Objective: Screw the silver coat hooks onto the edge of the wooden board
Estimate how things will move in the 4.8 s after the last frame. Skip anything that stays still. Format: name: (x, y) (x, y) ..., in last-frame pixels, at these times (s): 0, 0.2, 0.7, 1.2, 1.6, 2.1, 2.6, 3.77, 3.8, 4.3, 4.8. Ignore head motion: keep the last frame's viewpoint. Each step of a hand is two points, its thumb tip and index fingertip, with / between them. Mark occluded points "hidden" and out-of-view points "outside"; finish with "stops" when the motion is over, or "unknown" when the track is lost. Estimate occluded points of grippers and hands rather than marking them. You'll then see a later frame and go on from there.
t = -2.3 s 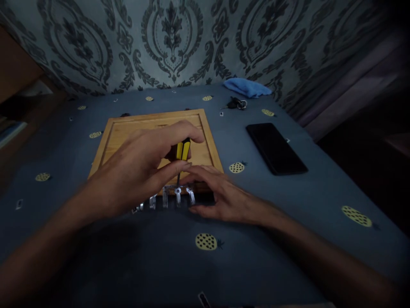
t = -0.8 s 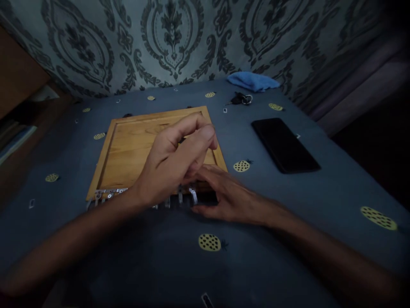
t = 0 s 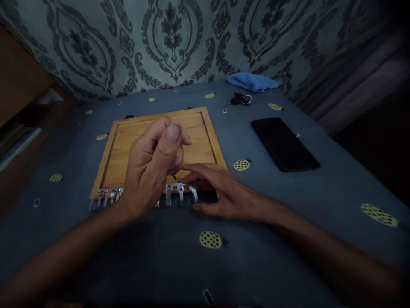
yellow and black screwdriver: (172, 170) (172, 172) (169, 157) (169, 159) (175, 164) (175, 161) (166, 161) (172, 170) (172, 170) (175, 164) (181, 165)
left hand: (185, 118)/(190, 148) (177, 115)/(186, 146) (202, 138)/(198, 157) (184, 166)/(183, 160) (190, 171)/(184, 164) (187, 167)/(180, 159) (179, 164)/(171, 156) (188, 173)/(180, 170) (188, 174)/(181, 170) (186, 169)/(183, 163) (192, 169)/(183, 165)
right hand: (194, 205)/(176, 168) (194, 204)/(176, 170) (193, 205)/(176, 174) (193, 206)/(174, 170) (190, 205)/(171, 167) (192, 204)/(173, 177) (191, 204)/(169, 167) (191, 204)/(171, 169) stops

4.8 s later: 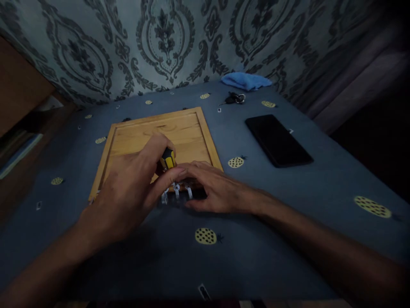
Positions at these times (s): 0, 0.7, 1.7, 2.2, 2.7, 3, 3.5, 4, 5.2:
yellow and black screwdriver: (170, 163) (154, 155) (178, 162) (185, 158) (184, 157) (183, 156) (183, 154) (186, 153) (183, 156)
left hand: (181, 166)/(173, 163) (173, 156)/(160, 156) (187, 165)/(187, 160) (193, 163)/(199, 150) (193, 157)/(194, 151) (188, 158)/(196, 145) (188, 159)/(198, 142) (186, 158)/(197, 138) (183, 160)/(194, 143)
right hand: (186, 203)/(165, 171) (185, 206)/(166, 176) (192, 200)/(175, 161) (193, 202)/(177, 164) (194, 200)/(179, 162) (194, 197)/(179, 163) (200, 191)/(180, 164) (201, 190)/(181, 165) (201, 188)/(181, 165)

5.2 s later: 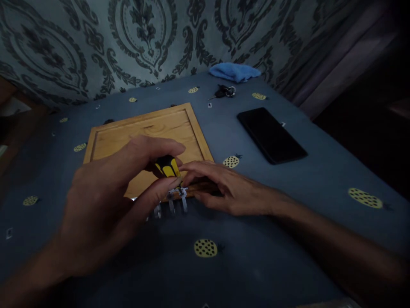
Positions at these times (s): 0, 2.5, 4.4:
yellow and black screwdriver: (172, 171) hidden (185, 167)
right hand: (196, 196)/(172, 172) (195, 198)/(174, 178) (199, 197)/(179, 188)

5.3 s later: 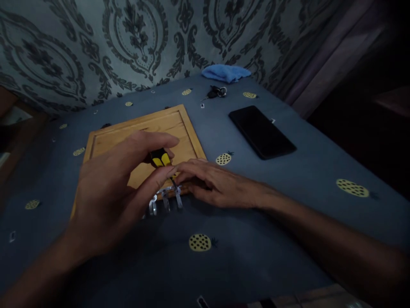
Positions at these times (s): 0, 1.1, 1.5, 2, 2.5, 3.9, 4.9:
yellow and black screwdriver: (164, 162) (150, 158) (158, 163) (161, 165) (161, 165) (170, 173) (162, 172)
left hand: (170, 164)/(179, 145) (153, 159)/(162, 136) (164, 166)/(174, 148) (165, 166)/(177, 150) (165, 171)/(178, 150) (181, 211)/(167, 152) (180, 206)/(173, 162)
right hand: (190, 188)/(167, 176) (192, 190)/(166, 169) (195, 191)/(165, 168) (195, 192)/(165, 170) (195, 191)/(165, 170) (156, 186)/(167, 180) (146, 191)/(171, 178)

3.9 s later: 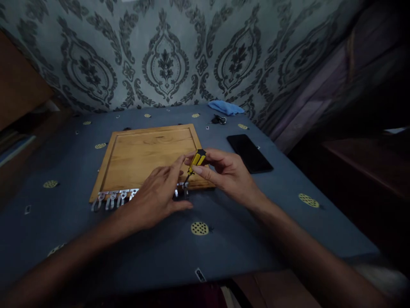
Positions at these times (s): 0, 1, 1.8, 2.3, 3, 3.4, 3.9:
yellow and black screwdriver: (196, 163) (192, 161) (190, 161) (204, 152) (190, 163) (188, 166) (183, 166)
left hand: (189, 202)/(191, 152) (187, 199)/(187, 163) (187, 199)/(187, 165) (186, 203)/(185, 164) (179, 203)/(178, 165) stops
right hand: (188, 168)/(191, 169) (183, 170)/(194, 167) (181, 173)/(187, 168) (191, 153)/(199, 152) (178, 167)/(183, 166) (173, 172)/(187, 174) (171, 173)/(183, 178)

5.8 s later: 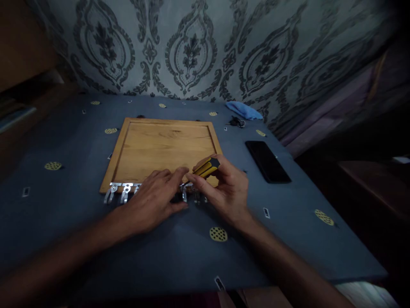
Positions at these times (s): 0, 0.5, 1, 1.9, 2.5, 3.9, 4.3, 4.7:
yellow and black screwdriver: (202, 170) (202, 166) (194, 166) (214, 167) (207, 171) (225, 158) stops
left hand: (184, 204)/(188, 175) (176, 205)/(181, 168) (176, 204)/(180, 169) (161, 201)/(169, 158) (131, 167)/(144, 158) (227, 161)/(229, 152) (226, 162)/(227, 151) (226, 164)/(228, 156)
right hand: (188, 171)/(201, 179) (187, 169)/(193, 171) (180, 171)/(185, 170) (198, 169)/(199, 164) (192, 174)/(190, 173) (226, 168)/(206, 170) (224, 169)/(205, 176) (223, 169)/(208, 180)

